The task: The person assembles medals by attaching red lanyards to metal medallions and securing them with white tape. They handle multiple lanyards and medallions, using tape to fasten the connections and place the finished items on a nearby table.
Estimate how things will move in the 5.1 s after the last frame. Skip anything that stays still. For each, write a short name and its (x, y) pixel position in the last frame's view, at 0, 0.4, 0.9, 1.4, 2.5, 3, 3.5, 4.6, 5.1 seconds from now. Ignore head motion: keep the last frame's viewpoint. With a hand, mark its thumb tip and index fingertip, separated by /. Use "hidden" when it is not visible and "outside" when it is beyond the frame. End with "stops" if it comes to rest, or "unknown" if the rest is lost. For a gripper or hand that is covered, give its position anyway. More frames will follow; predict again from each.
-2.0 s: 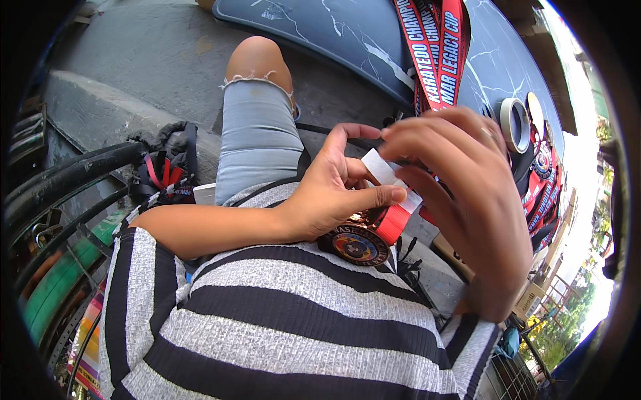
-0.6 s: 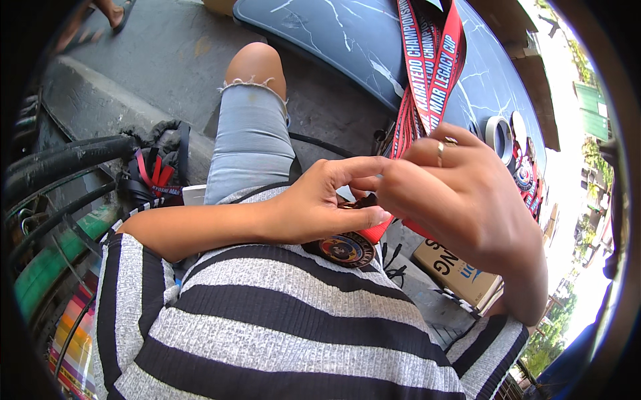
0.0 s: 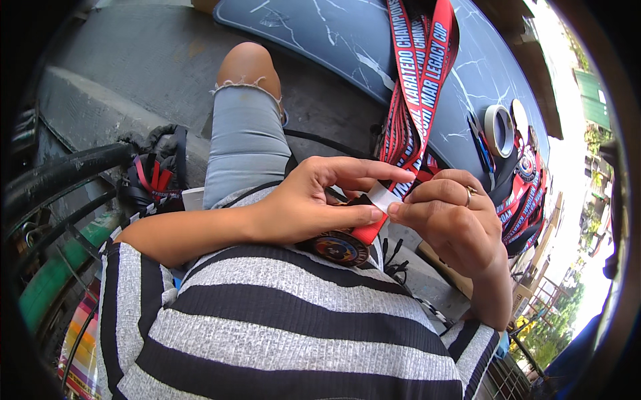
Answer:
bundle of medals with red lanyards: (391, 185) (388, 181) (381, 176) (373, 159) (374, 114) (501, 329) (490, 292) hidden hidden
bronze medal with red lanyard: hidden hidden hidden hidden hidden hidden hidden (574, 178) (545, 136)
left hand: (379, 219)/(407, 177) (371, 216)/(397, 172) (365, 212)/(388, 160) (351, 202)/(372, 150) (364, 191)/(356, 200) (415, 281)/(425, 271) (399, 237)/(409, 230) (446, 397)/(432, 363) outside
right hand: (402, 226)/(424, 221) (391, 221)/(423, 223) (404, 203)/(401, 184) (381, 184)/(363, 187) outside unknown

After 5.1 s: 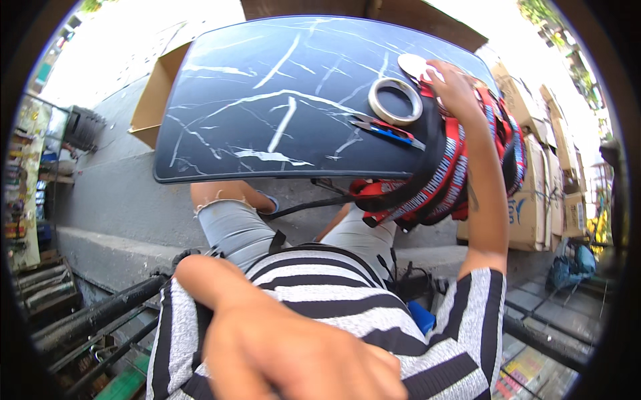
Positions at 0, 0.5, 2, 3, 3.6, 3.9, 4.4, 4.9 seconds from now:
bronze medal with red lanyard: (413, 68) (429, 70) (264, 269) (235, 237) (304, 110) (236, 80) (209, 210) (212, 202)
left hand: outside outside (240, 278)/(300, 269) (144, 133)/(137, 117) (169, 101)/(161, 145) (178, 117)/(166, 149) (182, 154)/(199, 127) (199, 179)/(240, 167)
right hand: (426, 68)/(429, 60) (401, 80)/(420, 51) (389, 160)/(393, 135) (291, 244)/(283, 229) (361, 105)/(360, 115) (366, 90)/(356, 83) (297, 237)/(298, 226) (277, 242)/(272, 242)

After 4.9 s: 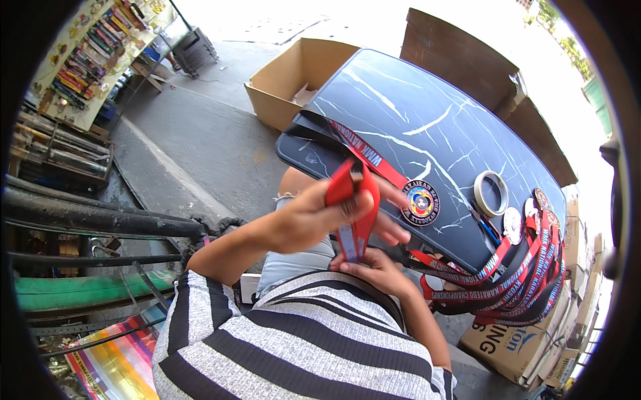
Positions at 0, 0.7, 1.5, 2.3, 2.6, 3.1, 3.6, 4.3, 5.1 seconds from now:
bronze medal with red lanyard: (351, 215) (310, 218) (325, 233) (324, 233) (321, 232) (323, 239) (325, 233) (350, 226) (379, 255)
silver medal with red lanyard: (415, 198) (415, 198) (358, 259) (362, 239) (377, 251) (383, 273) (399, 249) (437, 251) (351, 259)
left hand: (371, 197)/(393, 204) (249, 229)/(327, 201) (365, 237)/(373, 236) (359, 248)/(371, 241) (350, 257)/(355, 248) (356, 277)/(358, 261) (366, 272)/(360, 265) (345, 234)/(378, 253) (216, 247)/(349, 310)
right hand: (347, 267)/(340, 264) (332, 260)/(337, 240) (366, 271)/(375, 256) (360, 271)/(357, 262) (388, 264)/(380, 252) (400, 279)/(393, 279) (396, 275)/(406, 246) (449, 262)/(454, 236) (347, 261)/(351, 236)

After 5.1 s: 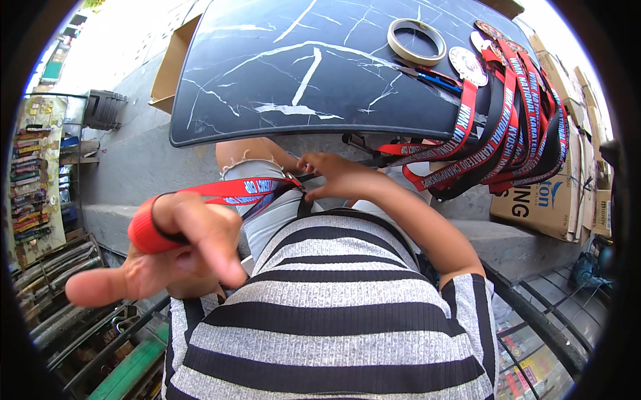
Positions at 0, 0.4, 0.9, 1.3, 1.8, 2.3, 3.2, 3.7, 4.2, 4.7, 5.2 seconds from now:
bronze medal with red lanyard: (225, 195) (223, 190) (222, 204) (245, 240) (296, 221) (328, 195) (362, 220) hidden hidden hidden hidden
silver medal with red lanyard: (468, 70) (468, 70) (468, 70) (468, 70) (468, 70) (460, 66) (398, 152) (312, 188) (285, 172) (315, 167) (332, 189)
left hand: (62, 286)/(219, 281) (47, 314)/(170, 333) (50, 303)/(203, 343) (166, 261)/(266, 326) (302, 213)/(306, 255) (317, 201)/(316, 226) (338, 230)/(367, 225) (274, 178)/(299, 178) (259, 178)/(284, 181) (290, 187)/(304, 180) (298, 205)/(325, 247)
right hand: (308, 197)/(300, 170) (308, 170)/(298, 170) (281, 187)/(272, 175) (301, 263)/(254, 206) (334, 223)/(303, 198) (447, 67)/(444, 46) (417, 174)/(435, 130) (374, 200)/(364, 190) (334, 215)/(330, 207) (324, 169)/(325, 182) (328, 164)/(332, 172)

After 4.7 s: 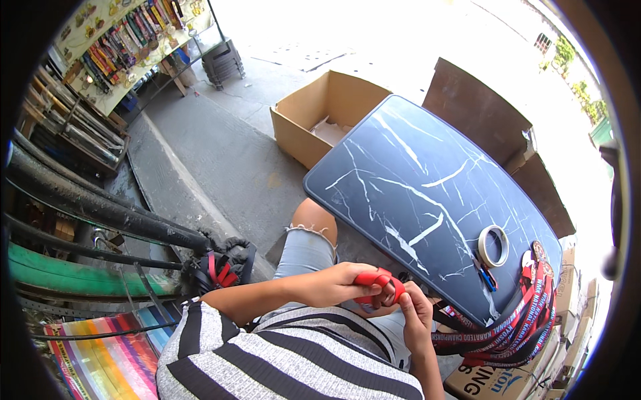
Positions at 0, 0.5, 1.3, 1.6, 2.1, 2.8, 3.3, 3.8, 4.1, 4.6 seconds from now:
silver medal with red lanyard: (381, 285) (391, 310) hidden hidden hidden hidden hidden hidden hidden hidden
bronze medal with red lanyard: hidden hidden (534, 248) (555, 248) (421, 313) (354, 267) (369, 275) (382, 290) (381, 309) hidden
left hand: (379, 295)/(383, 295) (388, 313)/(374, 344) (382, 311)/(386, 323) (381, 310)/(393, 321) (392, 327)/(418, 319) (355, 242)/(376, 270) (385, 285)/(388, 287) (369, 306)/(388, 293) (382, 307)/(375, 332) (385, 319)/(374, 336)
right hand: (398, 296)/(390, 303) (408, 297)/(403, 301) (533, 245)/(543, 246) (556, 242)/(561, 233) (427, 321)/(464, 298) (381, 324)/(379, 316) (367, 310)/(362, 304) (406, 298)/(395, 301) (403, 287)/(402, 298) (484, 285)/(490, 282)

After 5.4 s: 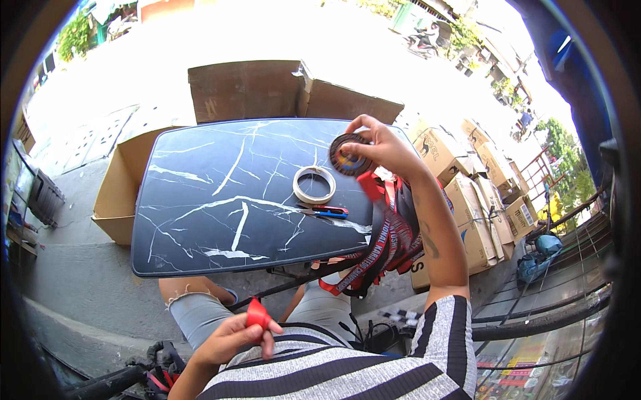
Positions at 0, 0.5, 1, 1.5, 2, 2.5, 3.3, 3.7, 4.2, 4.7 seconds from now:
bronze medal with red lanyard: (353, 157) (278, 295) (226, 300) (206, 308) (253, 311) (272, 313) hidden hidden hidden hidden
bronze medal with red lanyard: (407, 170) (407, 170) (407, 170) (407, 170) (407, 170) (407, 170) (362, 177) (288, 303) (212, 301) (243, 314)
left hand: (261, 329)/(282, 330) (249, 325)/(271, 290) (203, 293)/(218, 285) (202, 296)/(223, 286) (266, 321)/(264, 299) (265, 325)/(275, 342) (270, 339)/(291, 335) (236, 319)/(252, 286) (224, 305)/(252, 294) (236, 317)/(244, 298)
right hand: (346, 155)/(350, 136) (287, 299)/(301, 263) (316, 308)/(307, 307) (257, 316)/(251, 320) (286, 304)/(283, 309) (281, 292)/(281, 287) (349, 171)/(352, 166) (298, 311)/(294, 279) (291, 323)/(283, 317) (270, 312)/(266, 312)

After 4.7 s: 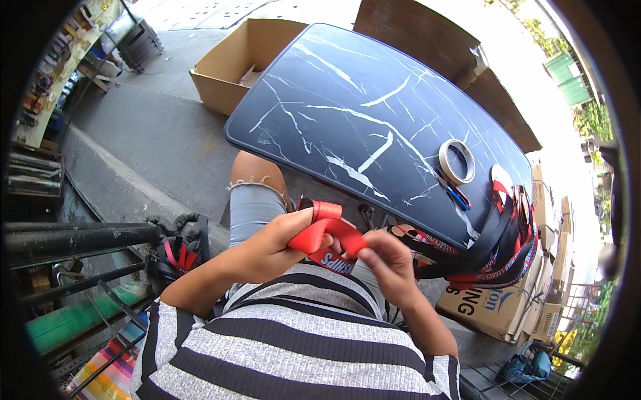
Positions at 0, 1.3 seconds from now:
left hand: (332, 245)/(345, 228) (345, 256)/(348, 281)
right hand: (358, 256)/(352, 253) (506, 178)/(513, 174)

